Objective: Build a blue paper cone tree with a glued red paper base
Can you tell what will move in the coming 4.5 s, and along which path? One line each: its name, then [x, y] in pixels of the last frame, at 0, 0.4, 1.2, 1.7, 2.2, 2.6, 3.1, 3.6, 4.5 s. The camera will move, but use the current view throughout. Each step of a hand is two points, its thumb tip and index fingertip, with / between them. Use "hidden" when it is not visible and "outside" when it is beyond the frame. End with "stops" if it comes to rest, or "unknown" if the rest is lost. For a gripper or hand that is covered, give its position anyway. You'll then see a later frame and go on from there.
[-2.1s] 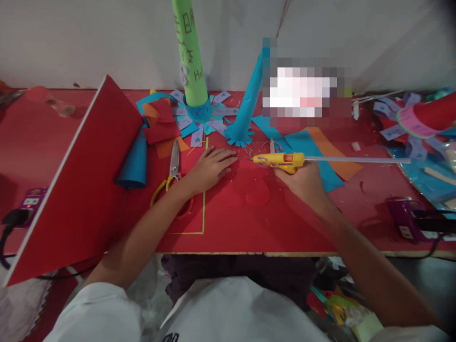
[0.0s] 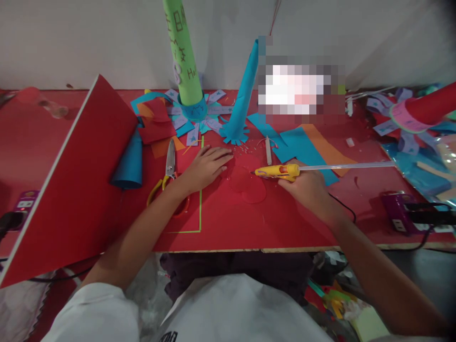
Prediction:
yellow hot glue gun: [282, 172] [285, 178] [283, 186] [269, 191] [257, 180] [259, 175] [262, 177] [288, 184] [321, 171]
right hand: [281, 178]/[281, 173] [286, 183]/[285, 181] [284, 191]/[286, 190] [271, 195]/[276, 197] [264, 185]/[263, 184] [260, 180]/[261, 178] [255, 181]/[262, 183] [274, 189]/[277, 189] [318, 189]/[308, 179]

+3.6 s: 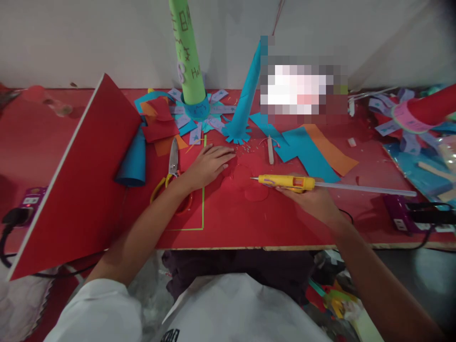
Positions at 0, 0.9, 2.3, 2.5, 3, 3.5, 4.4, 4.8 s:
yellow hot glue gun: [291, 182] [323, 170] stops
blue paper cone with fringed bottom: [247, 97] [247, 97] [251, 92] [259, 109] [252, 133] [253, 137] stops
red flower-shaped paper base: [244, 174] [243, 175] [253, 191] [259, 196] [265, 206] [271, 209] [314, 182] [295, 99]
left hand: [226, 164]/[236, 157] [224, 163]/[235, 157] [257, 103]/[251, 97] [264, 127]/[259, 112] [259, 150]/[253, 135] [248, 220]/[250, 197] [256, 176]/[262, 181] unknown
right hand: [276, 187]/[279, 188] [320, 188]/[310, 178] [283, 211]/[270, 210] [292, 214]/[279, 212] [299, 223]/[287, 221] [303, 219]/[292, 221] [361, 178]/[355, 179] [389, 67]/[367, 119]

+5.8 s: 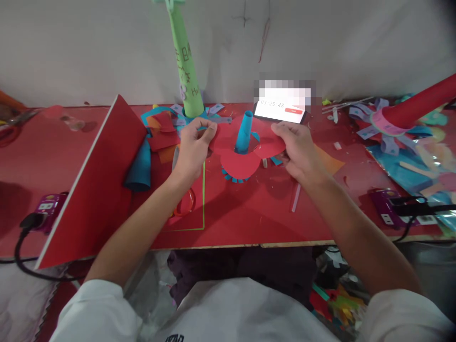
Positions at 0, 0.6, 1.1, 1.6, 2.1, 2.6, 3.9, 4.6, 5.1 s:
blue paper cone with fringed bottom: [243, 139] [243, 139] [243, 139] [243, 139] [243, 139] [243, 139] [243, 131] [255, 139] [254, 138]
red flower-shaped paper base: [243, 150] [241, 161] [239, 167] [237, 171] [238, 171] [239, 173] [240, 165] [244, 173] [245, 172]
pale wooden craft stick: [265, 162] [265, 162] [265, 162] [265, 162] [265, 162] [265, 162] [268, 144] [284, 136] [265, 152]
left hand: [219, 120]/[212, 133] [219, 143]/[215, 149] [220, 150]/[215, 153] [220, 156]/[219, 158] [221, 156]/[223, 148] [228, 178]/[230, 160] [245, 149]/[240, 141] [262, 163]/[261, 133] [269, 133]/[248, 142]
right hand: [269, 124]/[281, 141] [261, 142]/[270, 156] [258, 152]/[266, 161] [259, 158]/[259, 163] [259, 161]/[259, 158] [252, 186]/[247, 166] [267, 154]/[267, 154] [266, 149]/[267, 153] [249, 166]/[253, 169]

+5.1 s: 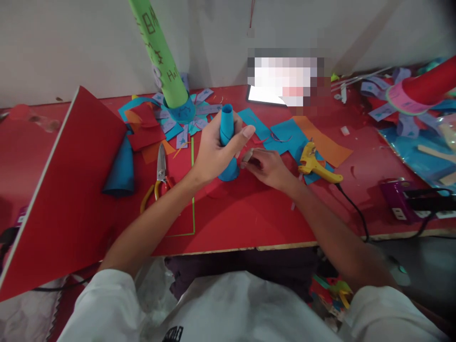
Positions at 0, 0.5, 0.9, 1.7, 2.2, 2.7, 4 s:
blue paper cone with fringed bottom: [227, 141] [227, 139] [228, 139] [228, 140] [232, 141] [230, 135] [229, 131]
pale wooden craft stick: [248, 157] [245, 156] [248, 152] [249, 152] [263, 148] [272, 141] [250, 162]
left hand: [255, 128]/[232, 139] [255, 127]/[234, 138] [257, 128]/[235, 137] [257, 127]/[239, 137] [261, 151]/[243, 151] [262, 137]/[241, 143] [251, 127]/[234, 128]
right hand: [240, 163]/[245, 167] [239, 162]/[243, 166] [242, 158]/[243, 163] [245, 159]/[244, 163] [251, 156]/[249, 158] [259, 147]/[260, 148] [240, 169]/[241, 172]

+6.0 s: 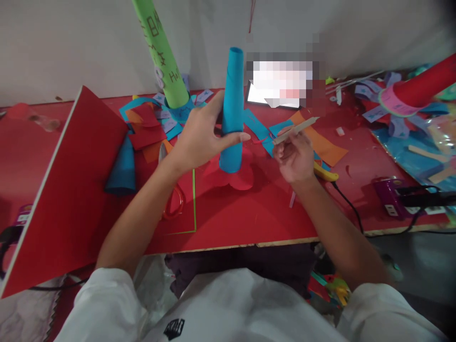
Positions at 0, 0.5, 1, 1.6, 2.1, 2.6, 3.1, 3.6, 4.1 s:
blue paper cone with fringed bottom: [233, 112] [235, 129] [239, 133] [240, 132] [244, 134] [240, 136] [243, 132] [219, 81] [231, 95]
red flower-shaped paper base: [231, 169] [234, 172] [234, 174] [235, 174] [235, 174] [234, 173] [234, 172] [239, 160] [235, 163]
pale wooden craft stick: [295, 130] [287, 138] [251, 166] [246, 172] [260, 161] [268, 149] [289, 136] [298, 132] [300, 131]
left hand: [251, 135]/[233, 113] [258, 142]/[241, 118] [258, 141]/[244, 125] [257, 143]/[246, 124] [256, 151]/[252, 122] [250, 163]/[255, 131] [252, 161]/[254, 131] [259, 131]/[226, 86] [262, 137]/[229, 103]
right hand: [290, 129]/[282, 138] [277, 139]/[272, 144] [243, 173]/[242, 175] [238, 177]/[236, 179] [250, 166]/[249, 170] [255, 154]/[255, 161] [277, 134]/[270, 144] [287, 127]/[279, 137] [288, 127]/[286, 136]

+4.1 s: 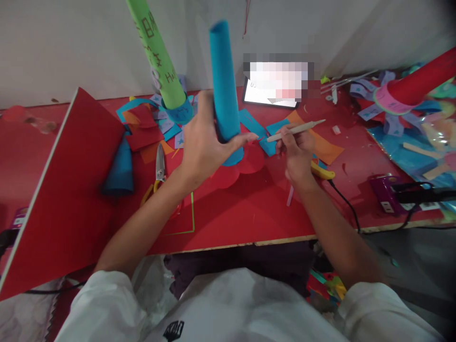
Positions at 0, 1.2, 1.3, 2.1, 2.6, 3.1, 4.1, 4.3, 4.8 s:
blue paper cone with fringed bottom: [226, 95] [234, 134] [234, 134] [235, 140] [236, 113] [232, 126] [233, 128] stops
red flower-shaped paper base: [232, 162] [231, 173] [231, 173] [231, 173] [232, 168] [230, 170] stops
pale wooden craft stick: [296, 130] [253, 154] [253, 154] [272, 139] [282, 135] [269, 142] [247, 151] [247, 152] [245, 160]
left hand: [257, 136]/[223, 103] [251, 141]/[245, 132] [251, 141]/[245, 133] [247, 161]/[245, 153] [254, 148]/[248, 134] [246, 135]/[236, 128] [247, 138]/[235, 133] stops
right hand: [284, 126]/[282, 135] [245, 158]/[249, 165] [244, 158]/[248, 165] [264, 139]/[261, 145] [276, 132]/[270, 140] [260, 142]/[261, 144] [240, 155]/[243, 161] [239, 157]/[243, 164] [237, 164]/[240, 170]

